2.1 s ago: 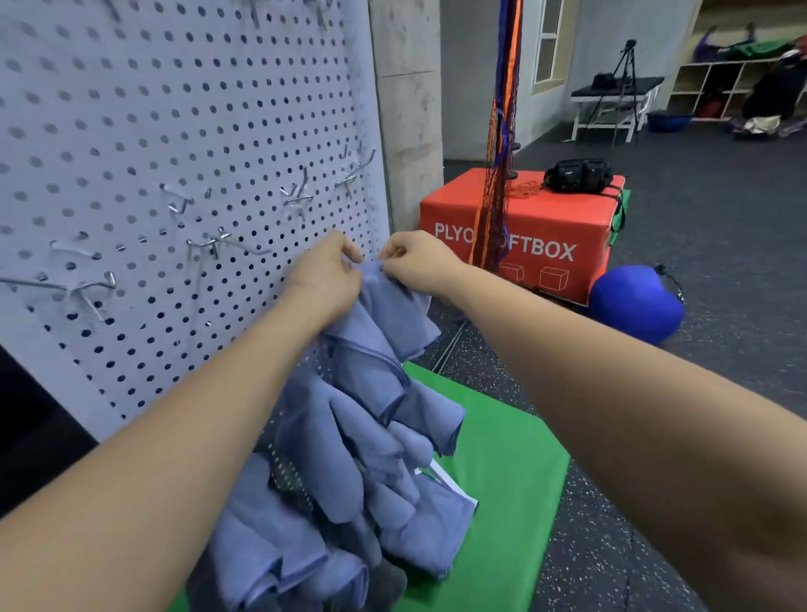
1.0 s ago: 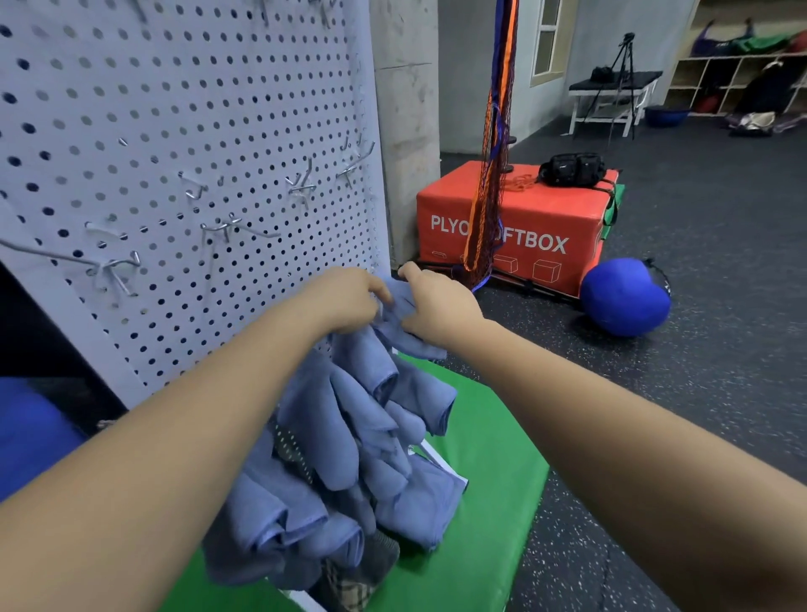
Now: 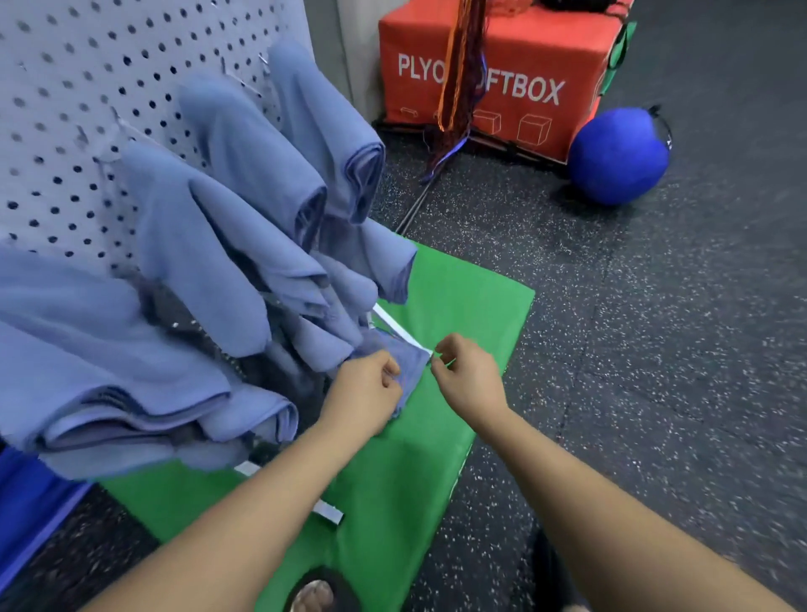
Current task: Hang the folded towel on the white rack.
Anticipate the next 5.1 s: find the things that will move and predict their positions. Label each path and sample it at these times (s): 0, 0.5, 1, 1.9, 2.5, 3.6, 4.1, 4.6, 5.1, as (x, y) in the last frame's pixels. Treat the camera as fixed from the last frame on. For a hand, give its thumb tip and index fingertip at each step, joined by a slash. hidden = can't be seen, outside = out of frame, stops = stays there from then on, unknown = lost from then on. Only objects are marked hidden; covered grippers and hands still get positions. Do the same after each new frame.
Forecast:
blue-gray folded towel: (398, 360) (387, 366) (424, 396) outside hidden hidden hidden hidden hidden
blue-gray folded towel: hidden hidden hidden hidden (377, 391) (377, 391) (377, 391) (377, 391) (390, 367)
left hand: (385, 384)/(396, 378) (354, 419)/(366, 395) (408, 383)/(408, 363) outside/(449, 509) unknown
right hand: (436, 362)/(439, 354) (429, 403)/(426, 393) (418, 400)/(436, 362) (512, 564)/(621, 536) unknown

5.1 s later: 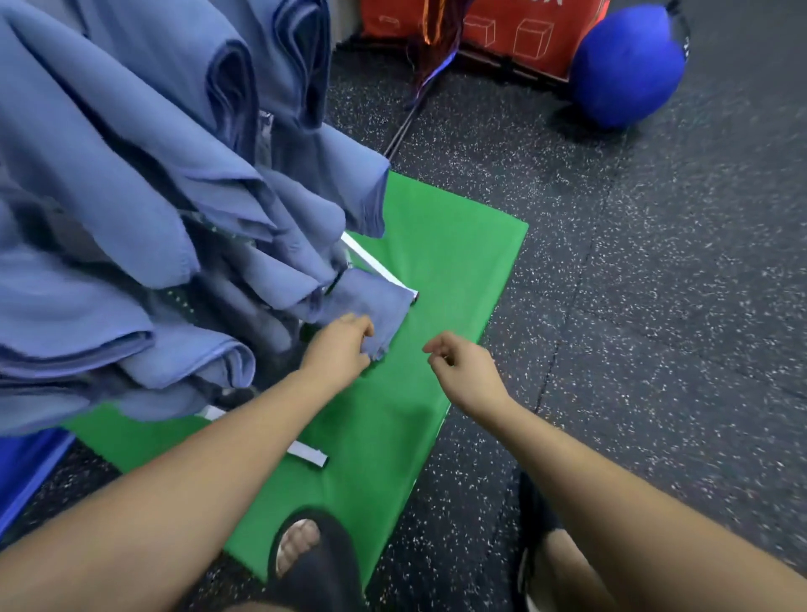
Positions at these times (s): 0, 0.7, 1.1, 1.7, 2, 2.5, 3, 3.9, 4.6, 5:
blue-gray folded towel: (369, 307) (401, 320) (440, 320) (446, 351) outside outside outside outside stops
blue-gray folded towel: hidden hidden hidden (357, 329) (357, 329) (357, 329) (357, 329) (357, 329) (369, 314) (379, 318)
left hand: (360, 358)/(366, 340) (391, 319)/(381, 312) (424, 303)/(423, 291) unknown
right hand: (438, 356)/(426, 352) (415, 337)/(426, 303) (454, 327)/(492, 307) unknown

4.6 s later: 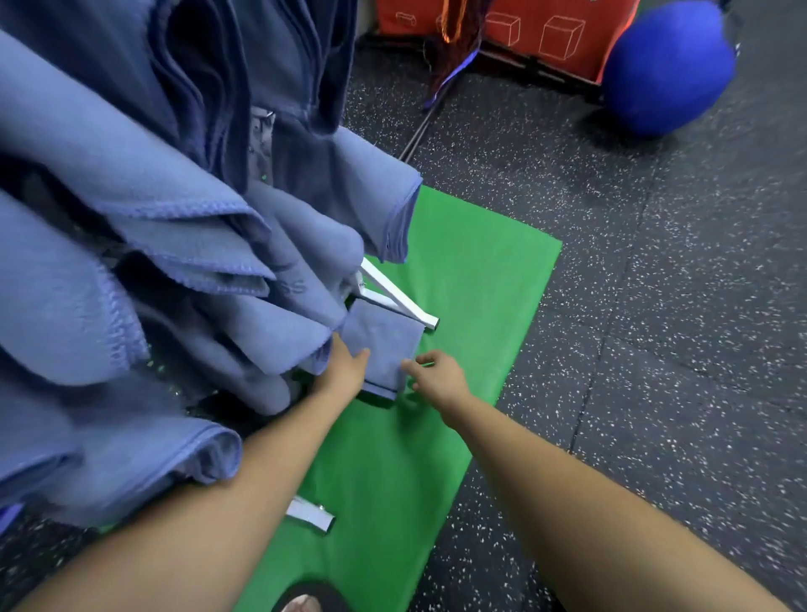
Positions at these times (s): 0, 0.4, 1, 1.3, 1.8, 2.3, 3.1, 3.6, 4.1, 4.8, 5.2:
blue-gray folded towel: (382, 343) (395, 353) (539, 403) (726, 496) hidden hidden hidden hidden hidden hidden hidden
left hand: (364, 356)/(339, 337) (395, 367)/(385, 364) (499, 499)/(482, 460) outside/(559, 599) unknown
right hand: (399, 363)/(414, 369) (426, 373)/(431, 375) (567, 341)/(554, 329) (752, 350)/outside unknown

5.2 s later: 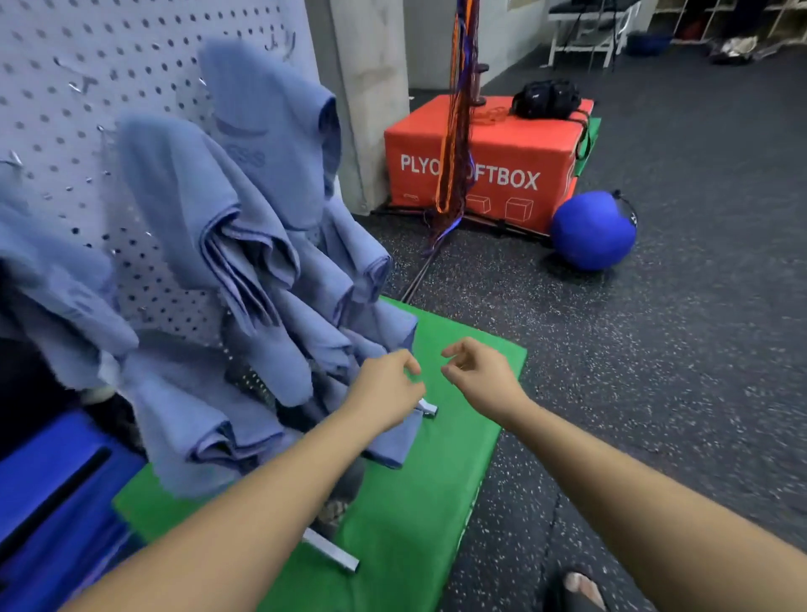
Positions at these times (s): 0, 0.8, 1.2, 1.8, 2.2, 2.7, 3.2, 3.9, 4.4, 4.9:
blue-gray folded towel: (396, 442) (390, 423) (410, 466) (413, 477) (436, 464) (452, 459) (447, 339) (366, 11) (331, 49) (353, 126)
left hand: (416, 387)/(418, 377) (406, 461)/(395, 440) (433, 499)/(425, 495) (414, 463)/(412, 445) (420, 465)/(410, 458) (455, 445)/(436, 444) (454, 288)/(454, 288) outside outside (290, 76)/(288, 74)
right hand: (446, 373)/(444, 363) (430, 444)/(431, 439) (427, 452)/(437, 439) (433, 452)/(430, 449) (457, 429)/(453, 428) (462, 438)/(446, 425) (472, 303)/(474, 266) outside (354, 6)/outside (306, 79)/(299, 62)

